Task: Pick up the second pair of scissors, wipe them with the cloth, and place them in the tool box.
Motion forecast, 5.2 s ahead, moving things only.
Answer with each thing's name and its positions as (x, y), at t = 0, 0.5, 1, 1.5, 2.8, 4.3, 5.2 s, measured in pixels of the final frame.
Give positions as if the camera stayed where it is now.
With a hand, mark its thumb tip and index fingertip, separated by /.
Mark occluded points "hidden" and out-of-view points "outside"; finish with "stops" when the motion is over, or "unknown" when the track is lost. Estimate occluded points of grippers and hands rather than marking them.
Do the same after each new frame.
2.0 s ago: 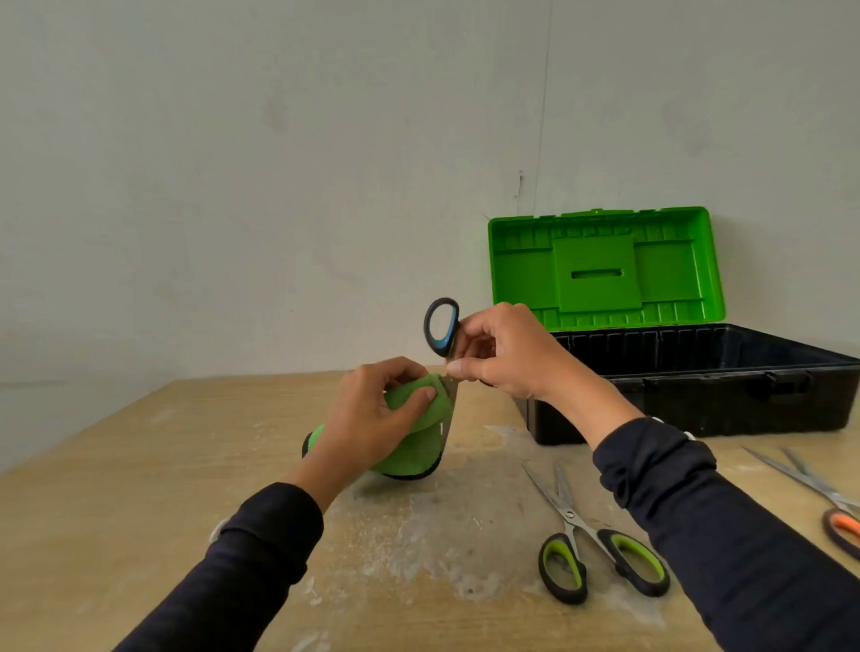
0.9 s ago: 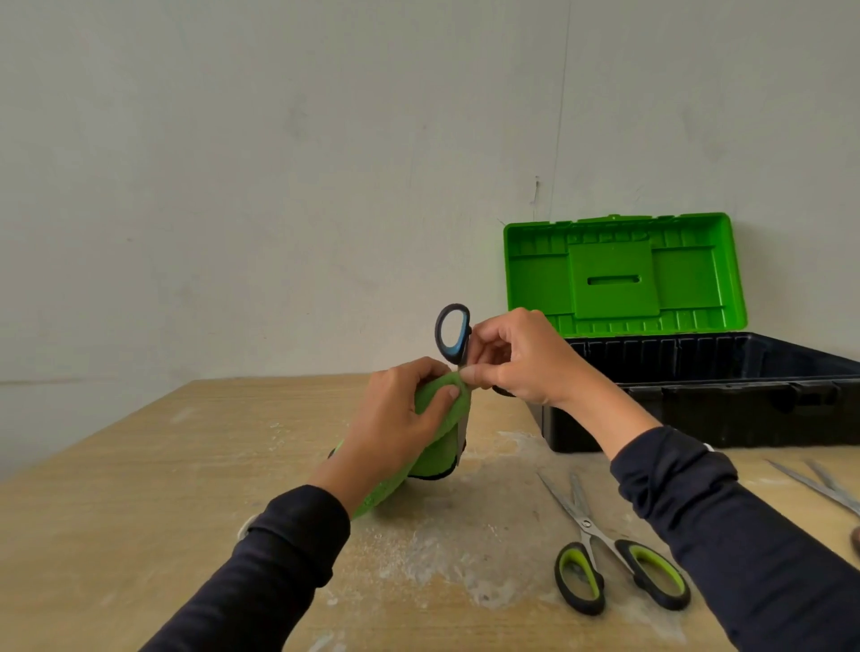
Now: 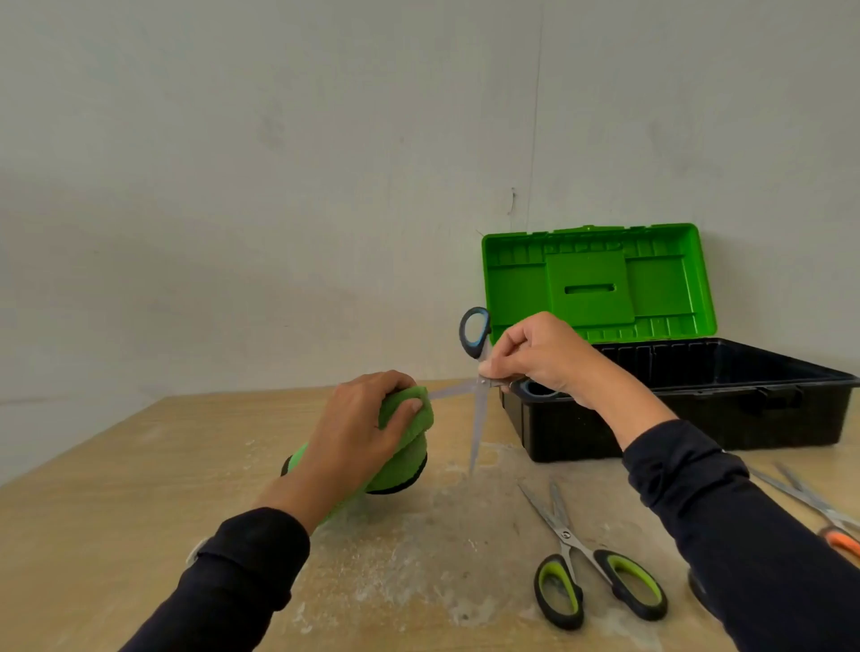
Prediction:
blue and black handled scissors: (482, 380) (461, 365) (450, 355) (469, 353) (431, 373) (450, 396) (429, 398)
green cloth with black trim: (396, 454) (374, 449) (369, 448) (371, 450) (383, 464) (395, 481) (373, 489)
left hand: (419, 393)/(420, 392) (384, 374)/(395, 378) (382, 369)/(395, 379) (401, 379)/(398, 374) (418, 383)/(418, 387) (442, 411)/(448, 401) (429, 416)/(430, 399)
right hand: (477, 371)/(494, 370) (498, 315)/(459, 365) (449, 353)/(449, 344) (467, 353)/(470, 348) (428, 370)/(432, 363) (441, 404)/(451, 399) (425, 395)/(429, 394)

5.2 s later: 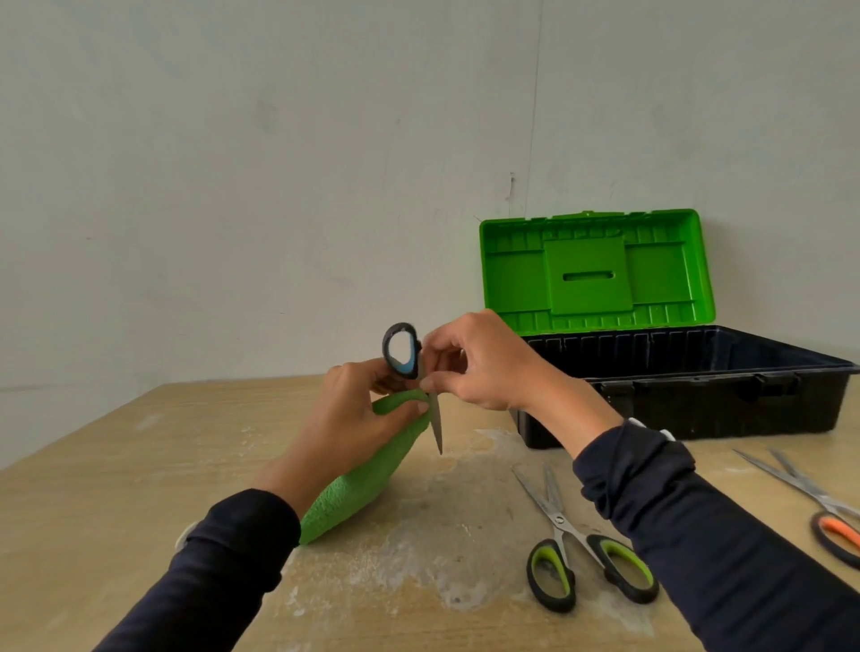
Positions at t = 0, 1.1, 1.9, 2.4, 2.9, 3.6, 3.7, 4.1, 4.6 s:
blue and black handled scissors: (423, 384) (476, 371) (443, 345) (411, 344) (391, 336) (394, 340) (401, 342) (478, 316) (586, 365)
green cloth with black trim: (365, 475) (365, 483) (337, 484) stops
left hand: (423, 402)/(425, 385) (414, 413)/(412, 412) (425, 396)/(429, 400) (412, 389)/(411, 384) (395, 379)/(400, 370) (400, 380)/(403, 372) (405, 382)/(411, 375) (442, 405)/(445, 394) (502, 462)/(495, 438)
right hand: (419, 381)/(424, 380) (468, 362)/(477, 360) (467, 332)/(474, 311) (442, 354)/(450, 342) (438, 340)/(450, 342) (416, 379)/(436, 349) (421, 375)/(436, 349) (499, 336)/(503, 336) (618, 372)/(606, 362)

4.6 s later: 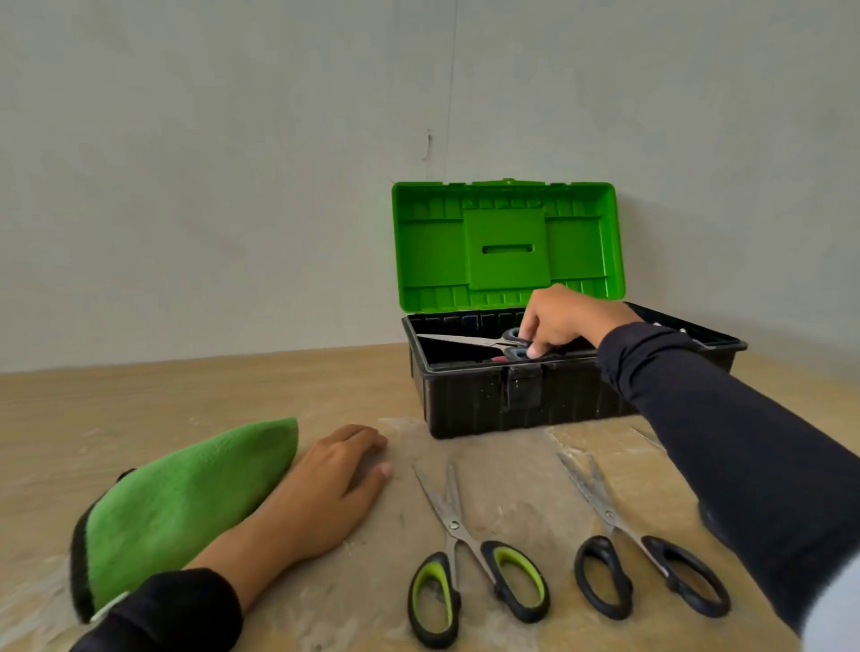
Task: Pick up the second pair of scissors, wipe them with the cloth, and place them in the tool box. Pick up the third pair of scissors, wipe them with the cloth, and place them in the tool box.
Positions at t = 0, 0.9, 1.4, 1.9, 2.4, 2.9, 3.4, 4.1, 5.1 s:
green and black handled scissors: (458, 532) (458, 532) (458, 532) (446, 510) (434, 395) (374, 341) (359, 326) (356, 360) (332, 364)
green cloth with black trim: (181, 504) (181, 504) (181, 504) (181, 504) (181, 504) (181, 504) (181, 504) (207, 487) (211, 505)
left hand: (395, 463)/(397, 430) (395, 456)/(395, 431) (381, 480)/(381, 455) (382, 469)/(384, 455) (391, 433)/(399, 435) (319, 379)/(330, 373) (277, 370)/(289, 375) (276, 388)/(285, 377) (307, 400)/(316, 394)
right hand: (531, 351)/(521, 341) (512, 331)/(508, 339) (436, 506)/(454, 508) (444, 529)/(438, 481) (439, 401)/(442, 395) (379, 348)/(398, 339) (340, 324)/(360, 331) (346, 364)/(350, 351) (322, 369)/(329, 355)

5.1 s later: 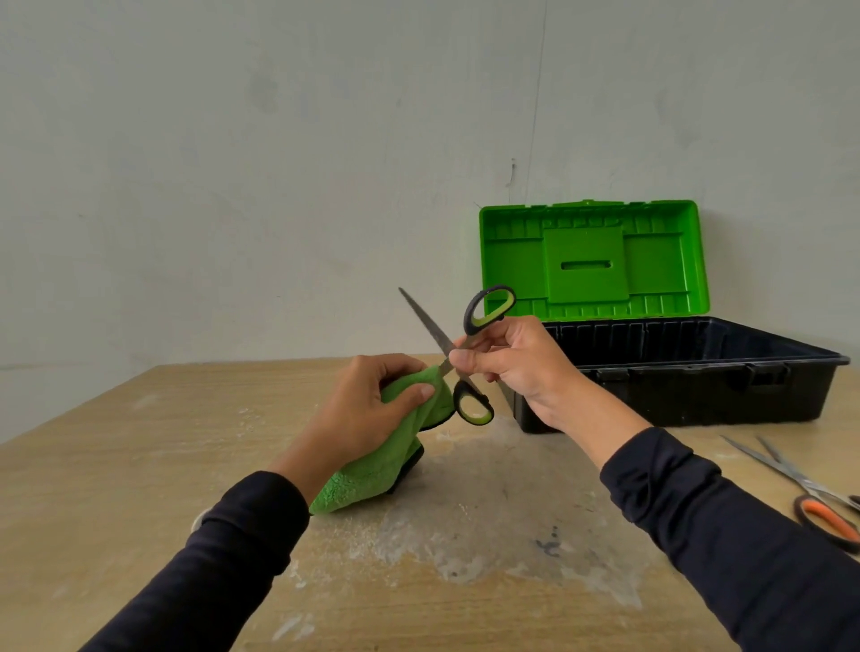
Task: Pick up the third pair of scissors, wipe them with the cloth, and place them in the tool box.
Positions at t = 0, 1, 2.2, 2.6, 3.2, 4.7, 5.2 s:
green and black handled scissors: (454, 358) (458, 357) (438, 357) (442, 348) (483, 340) (437, 361) (460, 346)
green cloth with black trim: (382, 452) (392, 452) (397, 454) (392, 450) (375, 433) (394, 460) (390, 453)
left hand: (433, 386)/(439, 381) (432, 380)/(438, 367) (437, 363)/(436, 360) (428, 362)/(428, 350) (387, 339)/(378, 331) (436, 374)/(431, 365) (423, 367)/(423, 361)
right hand: (446, 361)/(454, 350) (454, 363)/(458, 351) (430, 356)/(433, 346) (439, 345)/(445, 340) (476, 326)/(481, 348) (433, 362)/(433, 363) (446, 334)/(448, 336)

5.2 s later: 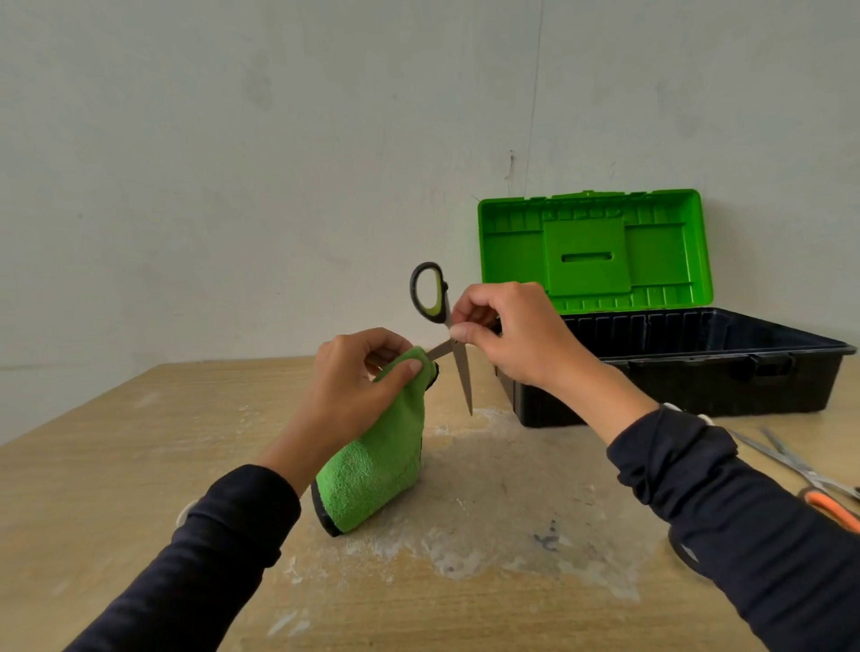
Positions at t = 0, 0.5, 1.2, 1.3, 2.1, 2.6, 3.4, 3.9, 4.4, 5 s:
green and black handled scissors: (456, 340) (431, 346) (438, 344) (447, 341) (475, 347) (452, 338) (443, 341) (439, 336) (441, 336) (494, 339)
green cloth with black trim: (378, 449) (378, 451) (378, 449) (377, 446) (379, 448) (367, 439) (382, 441) (379, 444) (380, 446) (369, 430)
left hand: (419, 362)/(418, 356) (424, 360)/(428, 349) (425, 356)/(427, 349) (422, 354)/(424, 351) (418, 357)/(417, 350) (390, 337)/(393, 340) (422, 347)/(417, 342) (420, 348)/(420, 352) (423, 354)/(416, 357) (390, 336)/(383, 331)
right hand: (441, 328)/(444, 330) (423, 343)/(423, 343) (428, 336)/(431, 338) (438, 329)/(441, 330) (465, 335)/(473, 323) (486, 328)/(462, 313) (439, 340)/(445, 332) (437, 334)/(443, 328) (441, 330)/(448, 328) (486, 330)/(496, 336)

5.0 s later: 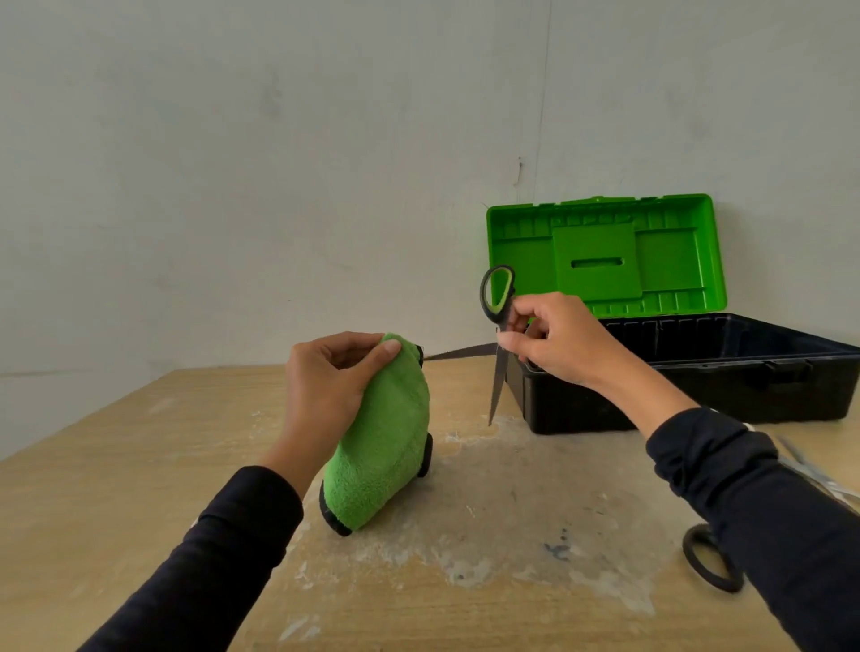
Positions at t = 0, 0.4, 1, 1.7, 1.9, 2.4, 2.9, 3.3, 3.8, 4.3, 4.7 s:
green and black handled scissors: (503, 345) (454, 368) (458, 369) (477, 364) (484, 358) (470, 369) (475, 369) (449, 326) (412, 320) (413, 319) (492, 318)
green cloth with black trim: (379, 437) (396, 464) (392, 465) (376, 466) (368, 457) (365, 456) (368, 460) (388, 472) stops
left hand: (399, 343)/(392, 338) (448, 374)/(449, 363) (445, 378)/(441, 370) (421, 380)/(418, 370) (406, 365)/(401, 358) (394, 359)/(395, 353) (398, 368)/(393, 362) (441, 366)/(444, 360) (425, 353)/(420, 342) (421, 348)/(425, 337) (466, 406)/(470, 398)
right hand: (495, 337)/(505, 342) (448, 368)/(451, 367) (451, 365)/(456, 365) (473, 355)/(482, 357) (480, 347)/(486, 334) (473, 306)/(472, 318) (489, 314)/(492, 308) (500, 292)/(498, 296) (459, 318)/(468, 319) (444, 362)/(458, 324) (516, 344)/(519, 328)

